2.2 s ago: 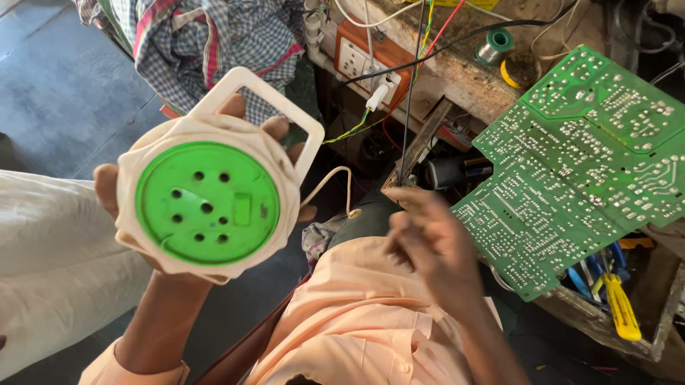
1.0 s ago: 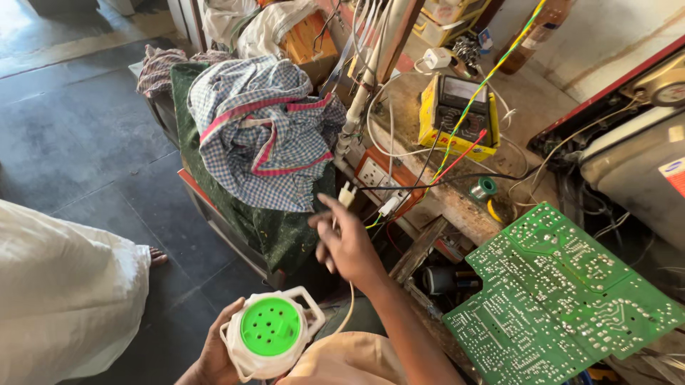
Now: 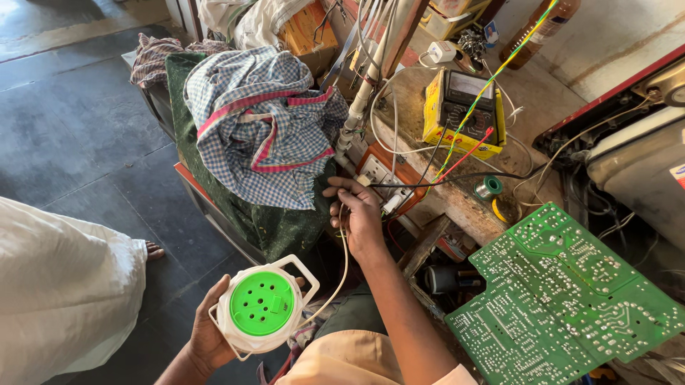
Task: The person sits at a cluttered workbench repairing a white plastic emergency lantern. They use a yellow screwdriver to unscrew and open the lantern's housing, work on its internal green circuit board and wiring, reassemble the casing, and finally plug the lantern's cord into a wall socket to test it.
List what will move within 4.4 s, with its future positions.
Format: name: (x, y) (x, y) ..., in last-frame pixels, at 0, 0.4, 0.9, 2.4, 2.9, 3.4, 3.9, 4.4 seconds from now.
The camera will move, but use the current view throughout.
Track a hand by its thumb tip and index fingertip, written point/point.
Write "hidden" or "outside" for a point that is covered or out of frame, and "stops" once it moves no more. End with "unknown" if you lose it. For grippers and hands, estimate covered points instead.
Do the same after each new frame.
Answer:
white and green round extension reel: (261, 305) (260, 305) (256, 302) (247, 271) (266, 273) (282, 282) (288, 281) (275, 272)
white plug with yellow-green wire: (394, 202) (394, 202) (394, 202) (434, 245) (312, 287) (299, 270) (304, 270) (317, 265)
left hand: (223, 276)/(268, 277) (222, 276)/(268, 278) (216, 276)/(262, 276) (189, 258)/(259, 225) (217, 260)/(276, 235) (254, 265)/(296, 245) (260, 266)/(298, 245) (241, 263)/(284, 233)
right hand: (341, 190)/(332, 180) (340, 190)/(333, 181) (346, 181)/(342, 167) (399, 254)/(406, 254) (319, 299)/(318, 277) (314, 281)/(303, 262) (311, 280)/(305, 259) (313, 275)/(313, 258)

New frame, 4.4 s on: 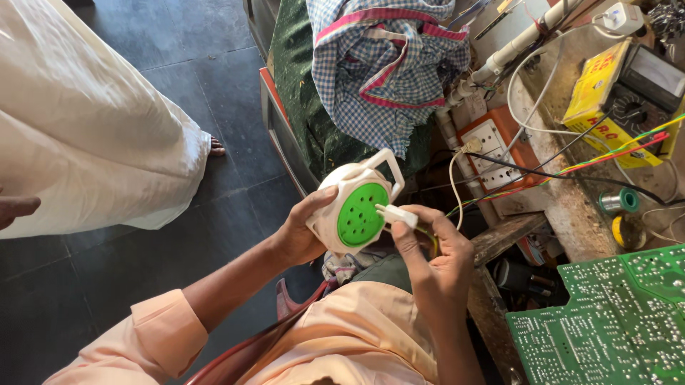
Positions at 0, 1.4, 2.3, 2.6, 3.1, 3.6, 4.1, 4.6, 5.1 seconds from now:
white and green round extension reel: (355, 209) (358, 202) (356, 205) (356, 205) (359, 203) (328, 171) (296, 141) (280, 136) (287, 141)
white plug with yellow-green wire: (399, 216) (372, 223) (373, 231) (368, 232) (368, 230) (408, 226) (469, 188) (457, 189) (477, 183)
left hand: (331, 188)/(371, 173) (348, 199)/(368, 156) (339, 183)/(370, 171) (342, 184)/(368, 170) (341, 181)/(372, 168) (305, 154)/(332, 145) (249, 124)/(289, 106) (224, 117)/(272, 101) (235, 115)/(286, 103)
right hand: (395, 224)/(398, 208) (368, 231)/(374, 224) (381, 241)/(382, 220) (376, 238)/(376, 222) (378, 241)/(380, 223) (420, 236)/(429, 220) (428, 201)/(467, 185) (424, 200)/(461, 182) (436, 191)/(481, 179)

